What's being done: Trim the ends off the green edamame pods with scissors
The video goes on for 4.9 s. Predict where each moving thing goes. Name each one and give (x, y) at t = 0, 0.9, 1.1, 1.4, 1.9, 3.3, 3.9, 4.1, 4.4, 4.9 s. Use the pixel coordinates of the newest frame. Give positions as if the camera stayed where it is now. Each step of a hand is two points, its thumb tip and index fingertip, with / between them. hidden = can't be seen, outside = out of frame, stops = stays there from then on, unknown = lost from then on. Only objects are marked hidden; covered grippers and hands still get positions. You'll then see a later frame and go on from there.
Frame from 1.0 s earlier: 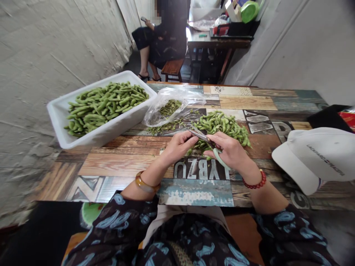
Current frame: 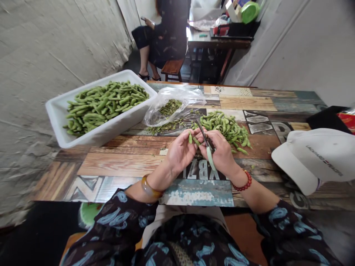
scissors with pale green handles: (207, 143) (208, 142) (218, 137) (217, 136) (210, 139) (210, 139) (209, 142) (208, 142) (216, 138) (216, 136)
green edamame pod: (191, 138) (190, 136) (195, 137) (202, 139) (189, 135) (184, 133) (185, 133) (184, 131) (181, 139) hidden
left hand: (192, 131)/(194, 133) (189, 129)/(191, 130) (194, 134)/(194, 131) (206, 142)/(207, 135) (200, 135)/(196, 137) (196, 133)/(188, 132) (196, 134)/(189, 133) (194, 131)/(188, 132) (189, 125)/(184, 134) (192, 152)/(190, 150)
right hand: (202, 145)/(200, 138) (202, 146)/(202, 138) (207, 140)/(209, 133) (206, 141)/(207, 136) (202, 152)/(204, 134) (202, 153)/(204, 135) (202, 153)/(203, 138) (202, 152)/(203, 138) (207, 146)/(209, 132) (209, 144)/(210, 130)

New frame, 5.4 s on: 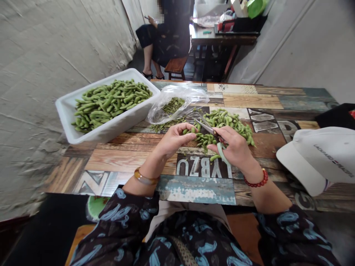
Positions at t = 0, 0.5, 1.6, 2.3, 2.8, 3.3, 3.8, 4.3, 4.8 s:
scissors with pale green handles: (216, 135) (214, 137) (209, 142) (212, 137) (211, 140) (217, 136) (220, 135) (218, 135) (216, 137)
green edamame pod: (190, 131) (187, 133) (188, 134) (183, 130) (194, 135) (183, 137) hidden hidden hidden
left hand: (199, 135)/(195, 135) (199, 135)/(194, 135) (203, 138)/(199, 137) (195, 129)/(191, 130) (202, 134)/(198, 136) (193, 127)/(188, 129) (204, 143)/(199, 142) (200, 137)/(198, 136) (195, 130)/(192, 129)
right hand: (208, 146)/(210, 130) (207, 148)/(208, 132) (204, 152)/(203, 138) (204, 151)/(206, 134) (203, 152)/(205, 136) (209, 145)/(210, 132) (210, 142)/(212, 129) (210, 143)/(212, 130) (208, 148)/(209, 134)

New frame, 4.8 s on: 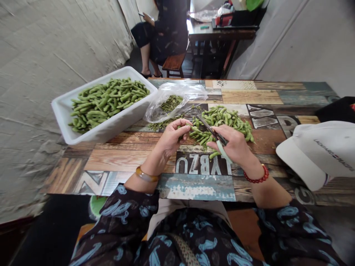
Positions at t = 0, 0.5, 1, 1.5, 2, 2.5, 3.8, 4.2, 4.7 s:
left hand: (193, 128)/(190, 127) (191, 127)/(189, 124) (197, 132)/(196, 131) (200, 136)/(202, 135) (194, 128)/(189, 129) (195, 128)/(188, 128) (195, 134)/(195, 134) (195, 130)/(191, 129) (200, 131)/(195, 131)

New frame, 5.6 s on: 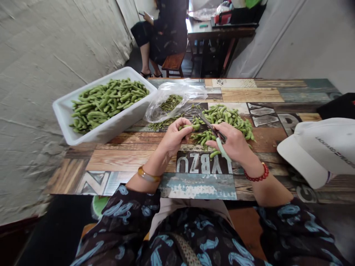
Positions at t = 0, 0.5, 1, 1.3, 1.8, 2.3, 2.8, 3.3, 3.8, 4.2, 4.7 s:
green edamame pod: (192, 127) (191, 128) (193, 126) (182, 131) hidden hidden hidden hidden hidden hidden hidden
left hand: (196, 128)/(190, 128) (197, 129)/(190, 128) (193, 126)/(188, 125) (187, 118)/(183, 126) (200, 136)/(202, 136) (198, 129)/(196, 128) (200, 132)/(199, 132) (199, 132)/(198, 133) (197, 129)/(192, 128) (191, 125)/(184, 123) (197, 128)/(190, 128)
right hand: (206, 143)/(209, 129) (204, 148)/(205, 130) (205, 145)/(206, 133) (210, 138)/(212, 124) (207, 140)/(210, 126) (206, 144)/(208, 129) (203, 149)/(203, 133) (205, 147)/(205, 135) (207, 141)/(209, 130) (206, 141)/(208, 129) (202, 146)/(204, 130)

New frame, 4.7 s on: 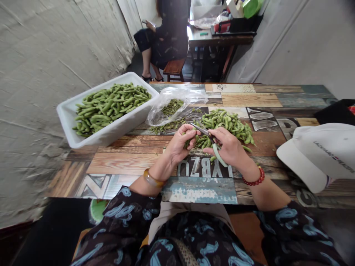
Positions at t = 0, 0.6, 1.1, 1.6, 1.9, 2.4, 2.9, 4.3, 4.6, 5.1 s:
scissors with pale green handles: (211, 138) (213, 140) (219, 134) (222, 136) (224, 132) (224, 131) (218, 136) (218, 137) stops
green edamame pod: (195, 133) (188, 137) (173, 131) hidden hidden hidden hidden hidden hidden hidden
green edamame pod: hidden hidden hidden hidden hidden hidden (199, 130) (193, 130) (192, 128) (195, 130)
left hand: (198, 132)/(192, 131) (199, 132)/(192, 130) (180, 120)/(176, 121) (106, 79)/(106, 81) (179, 111)/(178, 114) (198, 128)/(195, 128) (202, 131)/(200, 132) (198, 133)/(194, 131) (193, 129)/(189, 127) (196, 132)/(193, 129)
right hand: (203, 150)/(206, 134) (204, 150)/(205, 137) (211, 138)/(213, 128) (212, 140)/(214, 130) (214, 136)/(216, 126) (214, 135)/(217, 125) (208, 147)/(210, 132) (207, 146)/(209, 134) (206, 149)/(208, 133) (206, 151)/(208, 135)

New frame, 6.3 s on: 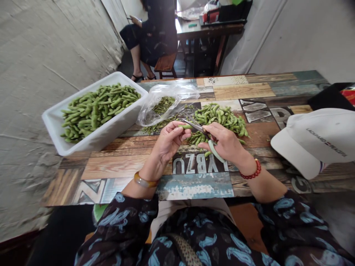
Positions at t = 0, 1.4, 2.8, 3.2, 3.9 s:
scissors with pale green handles: (206, 134) (213, 129) (202, 137) (207, 133) (205, 136)
green edamame pod: hidden (188, 135) (184, 133) (184, 128) (185, 131)
left hand: (186, 128)/(183, 127) (187, 137)/(187, 137) (194, 135)/(192, 134) (189, 130)/(185, 130) (191, 133)/(186, 132)
right hand: (198, 147)/(199, 132) (204, 137)/(206, 126) (196, 151)/(197, 136) (199, 145)/(200, 133) (197, 149)/(198, 133)

